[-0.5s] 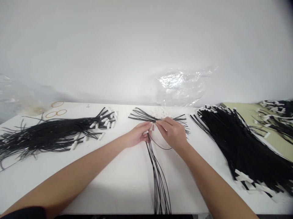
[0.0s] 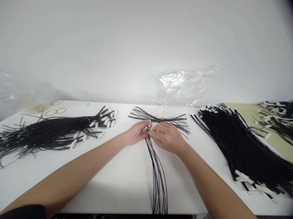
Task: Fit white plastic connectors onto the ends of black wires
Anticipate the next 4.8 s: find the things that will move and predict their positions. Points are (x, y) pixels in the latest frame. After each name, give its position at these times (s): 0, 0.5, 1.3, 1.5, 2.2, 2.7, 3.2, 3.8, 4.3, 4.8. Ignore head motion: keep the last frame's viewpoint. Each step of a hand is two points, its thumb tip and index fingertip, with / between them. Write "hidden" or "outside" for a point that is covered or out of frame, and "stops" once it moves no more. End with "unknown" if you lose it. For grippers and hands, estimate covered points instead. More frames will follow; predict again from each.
left hand: (151, 121)/(151, 126) (151, 121)/(151, 127) (153, 122)/(151, 130) (153, 123)/(151, 130) (153, 126)/(152, 132) (153, 126)/(151, 133) (154, 125)/(153, 132) (155, 124)/(152, 131) (153, 121)/(152, 128) (152, 120)/(151, 126)
right hand: (155, 133)/(152, 135) (154, 134)/(151, 135) (152, 133)/(151, 136) (152, 134)/(151, 137) (151, 135)/(152, 139) (153, 135)/(152, 142) (154, 135)/(151, 141) (154, 135)/(154, 141) (156, 137)/(156, 133) (185, 107)/(178, 105)

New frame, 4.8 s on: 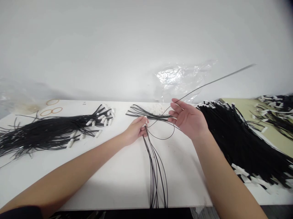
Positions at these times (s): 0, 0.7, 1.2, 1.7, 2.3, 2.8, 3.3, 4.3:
right hand: (181, 103)/(174, 101) (205, 96)/(201, 96) (183, 103)/(184, 106) (163, 121)/(166, 126) (162, 122)/(165, 127) (162, 124)/(166, 129) (162, 123)/(166, 128) (163, 118)/(164, 120)

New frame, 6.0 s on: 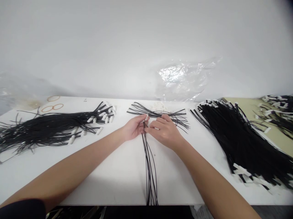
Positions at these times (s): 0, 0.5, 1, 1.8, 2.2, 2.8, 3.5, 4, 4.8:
right hand: (153, 126)/(150, 131) (152, 126)/(151, 130) (152, 125)/(151, 130) (170, 106)/(167, 109) (208, 94)/(200, 95) (164, 117)/(163, 119) (164, 118)/(162, 120) (164, 118)/(161, 120) (160, 119)/(158, 123)

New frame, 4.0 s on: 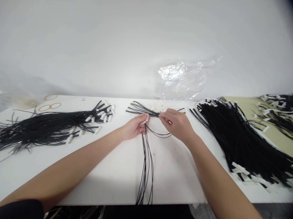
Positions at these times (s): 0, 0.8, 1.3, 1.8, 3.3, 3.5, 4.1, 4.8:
right hand: (163, 118)/(160, 119) (159, 119)/(157, 122) (158, 119)/(156, 118) (151, 128)/(148, 131) (194, 96)/(193, 96) (211, 94)/(207, 94) (164, 114)/(166, 117) (161, 116)/(164, 121)

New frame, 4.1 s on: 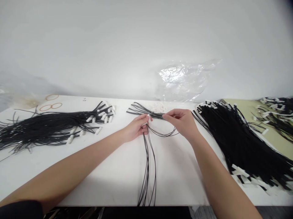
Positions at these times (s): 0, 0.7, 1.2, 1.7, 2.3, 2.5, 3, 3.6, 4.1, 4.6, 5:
right hand: (165, 116)/(167, 119) (162, 118)/(164, 122) (161, 120)/(162, 123) (161, 121)/(161, 124) (162, 118)/(161, 120) (160, 119)/(158, 121) (158, 120)/(157, 122) (157, 120)/(155, 119) (152, 129)/(149, 133) (176, 105)/(175, 106) (223, 94)/(212, 95)

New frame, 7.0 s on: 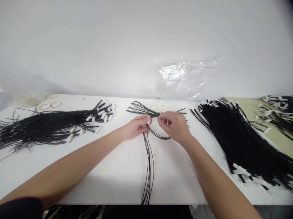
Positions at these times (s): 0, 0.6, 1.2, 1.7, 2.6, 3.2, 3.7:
right hand: (162, 119)/(160, 123) (161, 120)/(160, 123) (153, 127)/(150, 131) (160, 116)/(159, 116) (179, 106)/(179, 107) (164, 119)/(164, 123) (165, 119)/(163, 122)

